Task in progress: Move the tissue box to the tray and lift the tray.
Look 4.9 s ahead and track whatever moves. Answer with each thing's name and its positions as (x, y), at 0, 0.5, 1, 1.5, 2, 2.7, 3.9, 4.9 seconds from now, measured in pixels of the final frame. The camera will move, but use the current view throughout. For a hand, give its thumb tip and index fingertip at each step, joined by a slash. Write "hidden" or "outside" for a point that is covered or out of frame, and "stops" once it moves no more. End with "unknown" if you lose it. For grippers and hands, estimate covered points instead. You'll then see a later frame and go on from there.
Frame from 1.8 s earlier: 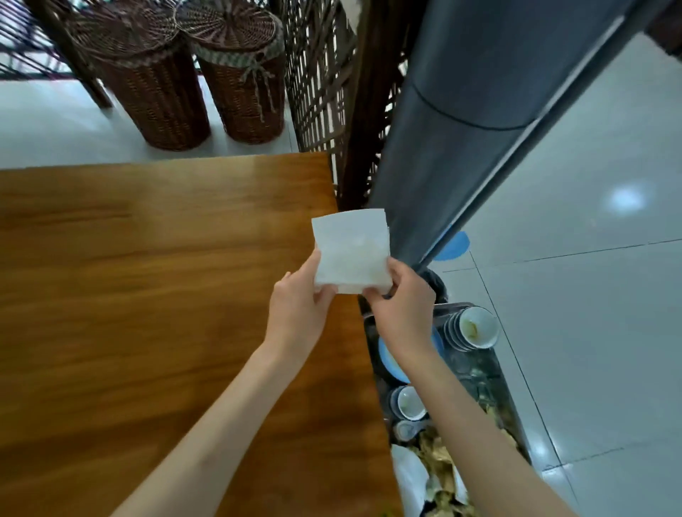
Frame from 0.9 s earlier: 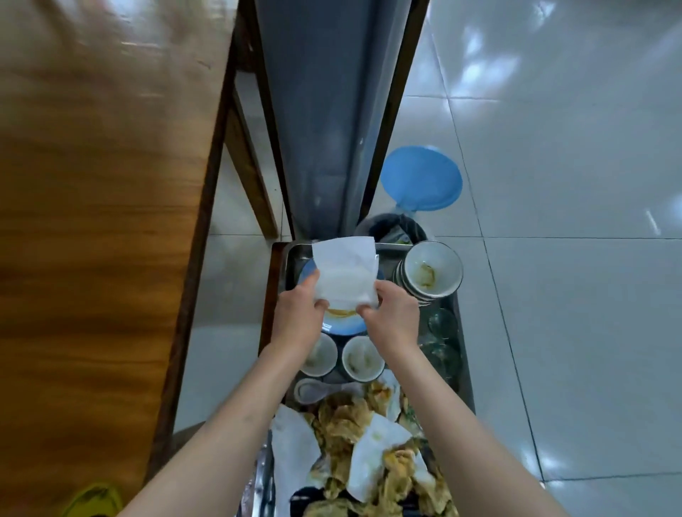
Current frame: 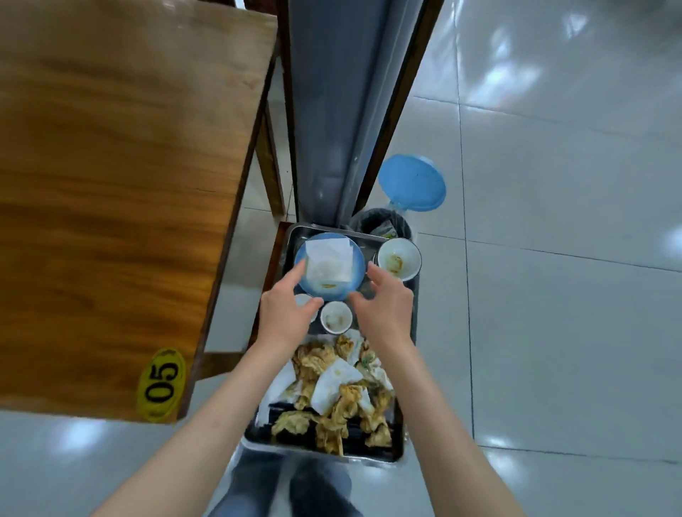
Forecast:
white tissue pack: (329, 262) (329, 262) (329, 262) (329, 262) (329, 262) (329, 262) (329, 262) (353, 258)
metal tray of dirty dishes: (337, 339) (337, 339) (337, 339) (337, 339) (337, 339) (348, 335) (346, 335) (364, 336)
left hand: (322, 297)/(303, 257) (352, 312)/(305, 286) (337, 381)/(282, 387) (336, 393)/(299, 415) (322, 427)/(303, 452) (312, 449)/(307, 463) (309, 465)/(321, 460) (324, 462)/(334, 466)
right hand: (350, 291)/(359, 265) (384, 297)/(384, 256) (364, 324)/(352, 284) (338, 285)/(320, 259) (324, 259)/(311, 240) (356, 234)/(348, 234) (351, 235)/(356, 232) (358, 231)/(363, 227)

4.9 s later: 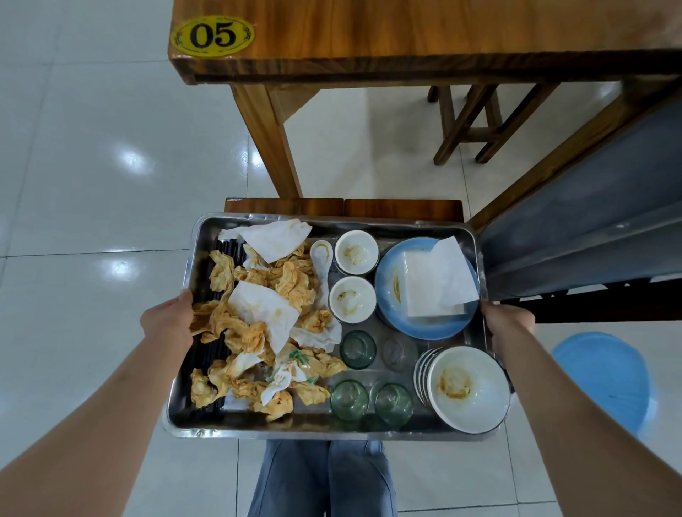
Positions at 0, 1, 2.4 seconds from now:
white tissue pack: (436, 281) outside hidden
metal tray of dirty dishes: (336, 324) (333, 396) outside
left hand: (190, 287)/(186, 300) (104, 275)/(74, 300) outside
right hand: (479, 298)/(487, 307) (630, 414)/(640, 454) unknown

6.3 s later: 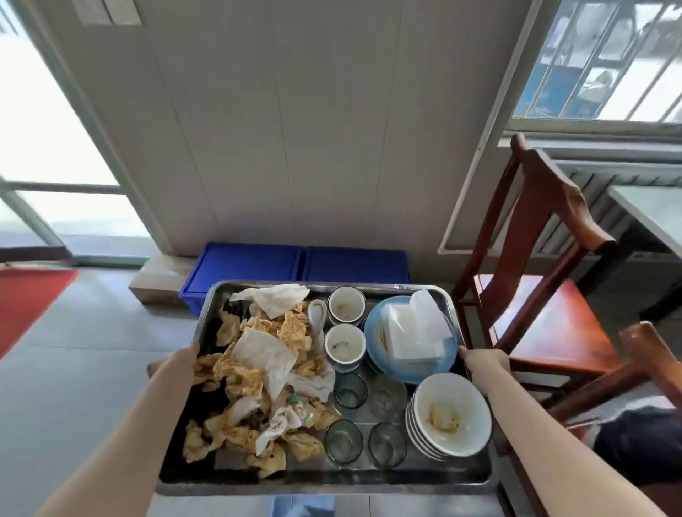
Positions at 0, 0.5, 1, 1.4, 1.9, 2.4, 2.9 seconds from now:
white tissue pack: (415, 329) (395, 248) (394, 227) (393, 238) (387, 257) (384, 269) (384, 271)
metal tray of dirty dishes: (329, 382) (327, 267) (344, 241) (348, 249) (349, 268) (349, 278) (350, 281)
left hand: (198, 346)/(197, 358) (244, 233)/(231, 247) (274, 220)/(269, 230) (289, 230)/(285, 237) (297, 253)/(294, 259) (301, 264)/(299, 269) (302, 267)/(299, 271)
right hand: (461, 346)/(483, 369) (419, 250)/(432, 268) (414, 224)/(418, 231) (410, 236)/(413, 242) (401, 256)/(406, 262) (398, 269)/(403, 277) (397, 273)/(402, 279)

